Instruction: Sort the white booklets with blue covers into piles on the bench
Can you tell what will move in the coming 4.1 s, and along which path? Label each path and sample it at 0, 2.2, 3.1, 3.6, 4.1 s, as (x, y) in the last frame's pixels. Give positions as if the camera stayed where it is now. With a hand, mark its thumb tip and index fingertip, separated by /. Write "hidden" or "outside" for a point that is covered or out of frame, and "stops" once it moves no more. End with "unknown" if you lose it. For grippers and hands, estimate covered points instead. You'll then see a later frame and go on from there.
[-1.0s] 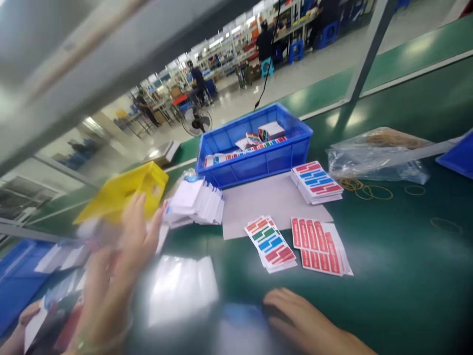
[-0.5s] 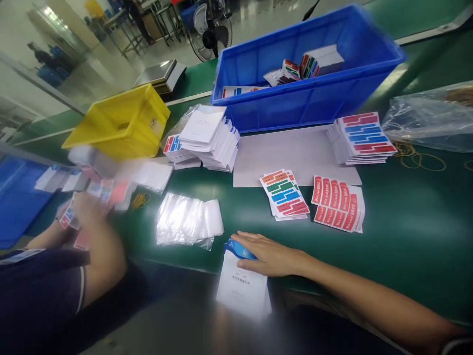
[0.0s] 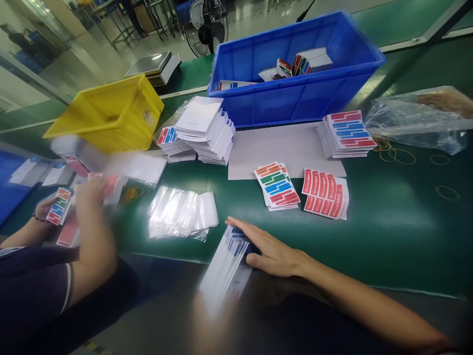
stack of white booklets with blue covers: (225, 271) hidden (242, 226) (249, 228) (255, 250)
right hand: (243, 260)/(229, 219) (264, 227)/(256, 204) (251, 229)/(261, 205) (266, 226)/(269, 200) (274, 253)/(272, 217)

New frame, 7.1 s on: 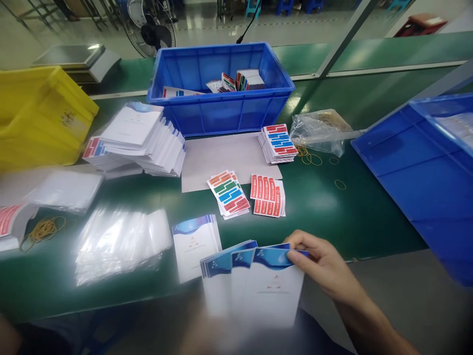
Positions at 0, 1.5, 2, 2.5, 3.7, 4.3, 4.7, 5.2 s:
stack of white booklets with blue covers: (229, 291) (243, 293) (238, 295) (255, 297) (257, 297) (245, 297) (254, 299) (252, 296)
white booklet with blue header: (268, 288) (305, 241) hidden hidden hidden hidden hidden hidden
white booklet with blue header: hidden (256, 297) (318, 254) (310, 240) (310, 240) hidden hidden hidden
white booklet with blue header: hidden hidden hidden hidden (264, 300) (312, 244) (307, 237) (307, 237)
left hand: (218, 319)/(235, 285) (234, 317)/(241, 283) (223, 301)/(234, 277) (247, 316)/(248, 283) (246, 304)/(247, 271) (228, 294)/(235, 268) (242, 313)/(242, 282) (240, 311)/(244, 288)
right hand: (287, 249)/(292, 256) (269, 260)/(271, 264) (341, 235)/(339, 230) (277, 260)/(286, 272) (286, 269)/(290, 274) (333, 225)/(333, 225) (274, 261)/(272, 265) (273, 261)/(271, 255)

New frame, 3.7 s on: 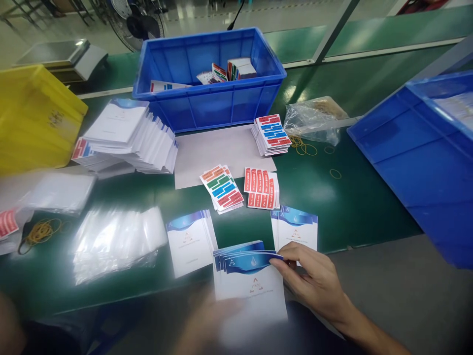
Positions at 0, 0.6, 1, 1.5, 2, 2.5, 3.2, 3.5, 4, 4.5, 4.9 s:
stack of white booklets with blue covers: (248, 288) (238, 288) (245, 290) (244, 288) (244, 287) (243, 288) (229, 287) (229, 283) (242, 280) (248, 286) (238, 281)
white booklet with blue header: (255, 291) (305, 235) (298, 228) (298, 228) (298, 228) hidden hidden hidden hidden hidden hidden
white booklet with blue header: hidden hidden hidden (252, 291) (251, 291) (301, 243) (295, 227) (295, 227) hidden hidden hidden
white booklet with blue header: hidden hidden hidden hidden hidden hidden (264, 285) (271, 283) (292, 238) (292, 227) hidden
white booklet with blue header: hidden hidden hidden hidden hidden hidden hidden hidden hidden (255, 283) (304, 256)
left hand: (237, 296)/(241, 264) (220, 287)/(229, 261) (234, 305)/(236, 275) (232, 302)/(238, 280) (232, 303)/(238, 284) (223, 291)/(232, 281) (228, 289)/(239, 281) (235, 293)/(241, 285) (225, 290)/(233, 285) (235, 295)/(239, 285) (227, 291)/(235, 280)
right hand: (276, 260)/(279, 265) (326, 215)/(326, 215) (264, 253)/(262, 257) (263, 253)/(261, 247) (262, 255)/(266, 259) (315, 222)/(320, 214) (277, 247)/(278, 255) (283, 245)/(282, 252) (295, 221)/(291, 216) (269, 243)/(264, 250) (325, 222)/(324, 238)

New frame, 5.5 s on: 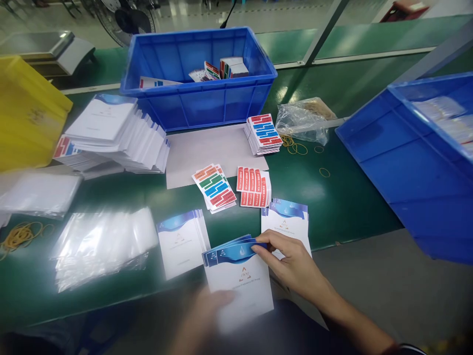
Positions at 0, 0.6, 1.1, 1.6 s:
stack of white booklets with blue covers: (236, 281) (271, 267) (304, 254) (286, 231)
white booklet with blue header: (245, 281) (283, 233) (275, 232) hidden
right hand: (255, 245)/(252, 246) (297, 217)/(295, 212) (315, 220)/(309, 221) (185, 233)/(180, 212)

